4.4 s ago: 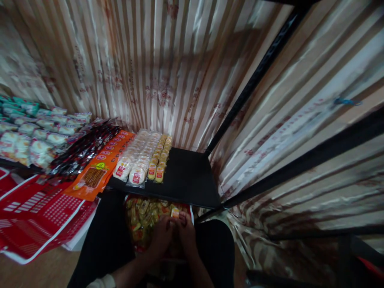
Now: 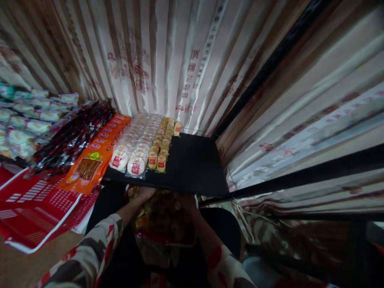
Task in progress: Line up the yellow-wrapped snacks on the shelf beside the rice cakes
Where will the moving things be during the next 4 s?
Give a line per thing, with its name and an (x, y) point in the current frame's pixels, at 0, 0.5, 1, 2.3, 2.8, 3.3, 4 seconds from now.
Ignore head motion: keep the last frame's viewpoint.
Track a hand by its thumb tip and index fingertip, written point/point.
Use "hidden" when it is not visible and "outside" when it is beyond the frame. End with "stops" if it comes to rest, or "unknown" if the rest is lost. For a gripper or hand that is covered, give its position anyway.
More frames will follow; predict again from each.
yellow-wrapped snack with red label: hidden hidden (168, 214) (176, 218) (174, 217) (186, 203) (185, 198)
right hand: (176, 193)/(176, 192) (170, 197)/(168, 193) (179, 217)/(175, 205) (185, 213)/(184, 210) (182, 213)/(181, 211) (195, 198)/(189, 195) (187, 197)/(183, 203)

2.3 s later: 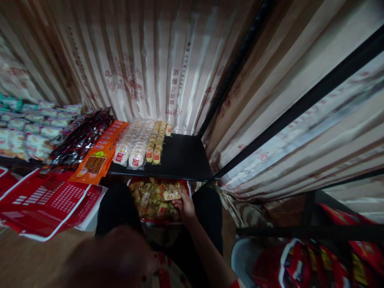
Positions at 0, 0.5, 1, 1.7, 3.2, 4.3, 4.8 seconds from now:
yellow-wrapped snack with red label: (172, 195) (169, 194) (177, 182) (176, 178) (177, 160) (170, 134) (169, 133)
right hand: (178, 190)/(177, 190) (175, 189)/(175, 190) (184, 176)/(180, 176) (179, 179)/(176, 182) (178, 161)/(178, 161) (171, 136)/(172, 135) (174, 140)/(174, 139)

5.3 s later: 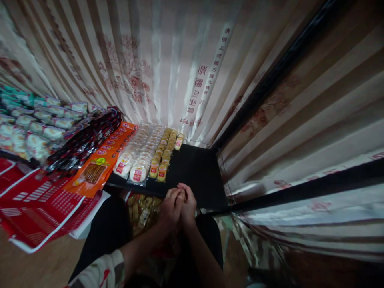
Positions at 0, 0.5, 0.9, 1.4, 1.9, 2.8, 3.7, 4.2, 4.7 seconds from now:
yellow-wrapped snack with red label: hidden hidden (164, 229) (171, 219) (178, 207) (181, 151) (179, 145) stops
left hand: (180, 195)/(184, 191) (153, 244)/(155, 231) (156, 234)/(157, 231) (166, 222)/(163, 214) (174, 205)/(178, 195) (183, 163)/(181, 157) (182, 155)/(179, 150) (185, 164)/(183, 159) (195, 194)/(195, 188)
right hand: (181, 193)/(178, 187) (166, 235)/(166, 225) (166, 234)/(166, 228) (175, 224)/(177, 218) (181, 212)/(180, 203) (183, 155)/(181, 156) (181, 151)/(184, 146) (187, 158)/(187, 154) (192, 192)/(188, 183)

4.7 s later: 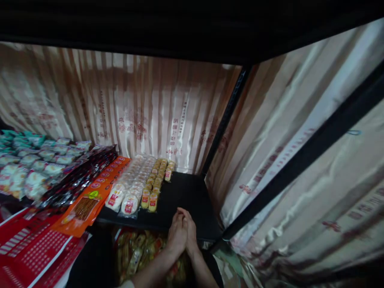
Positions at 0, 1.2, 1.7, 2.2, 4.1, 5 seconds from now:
yellow-wrapped snack with red label: hidden hidden hidden hidden (157, 261) (163, 269)
left hand: (184, 221)/(185, 216) (179, 246)/(180, 222) (175, 246)/(177, 221) (175, 244)/(178, 224) (153, 261)/(151, 261) (159, 271)/(159, 269)
right hand: (182, 220)/(178, 211) (177, 220)/(172, 217) (176, 220)/(171, 216) (177, 222)/(172, 218) (162, 261)/(165, 254) (162, 277)/(165, 281)

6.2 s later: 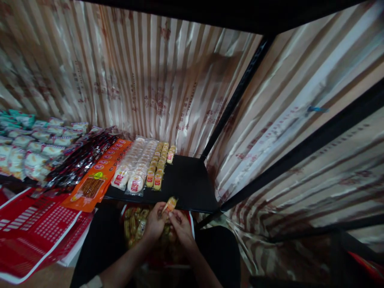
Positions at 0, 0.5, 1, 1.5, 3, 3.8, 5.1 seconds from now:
yellow-wrapped snack with red label: (170, 206) (176, 179) (173, 164) (171, 160) stops
yellow-wrapped snack with red label: hidden hidden hidden hidden hidden (160, 240) (165, 225)
left hand: (168, 210)/(168, 207) (171, 196)/(172, 186) (176, 175)/(173, 170) (175, 169)/(172, 164) (138, 239)/(138, 224) (148, 256)/(154, 233) unknown
right hand: (170, 214)/(167, 213) (176, 180)/(176, 181) (174, 167)/(174, 165) (175, 164)/(175, 159) (161, 241)/(155, 235) (168, 235)/(165, 230) (174, 227)/(171, 224)

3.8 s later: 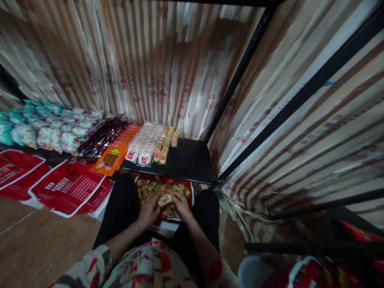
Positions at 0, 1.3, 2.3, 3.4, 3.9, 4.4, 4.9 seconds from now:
yellow-wrapped snack with red label: (166, 199) (170, 189) (180, 152) (175, 144) stops
right hand: (172, 195)/(170, 193) (177, 189)/(175, 189) (181, 150)/(183, 148) (177, 144)/(178, 141) (177, 164)/(174, 162) (166, 200)/(162, 198) (168, 194)/(164, 189)

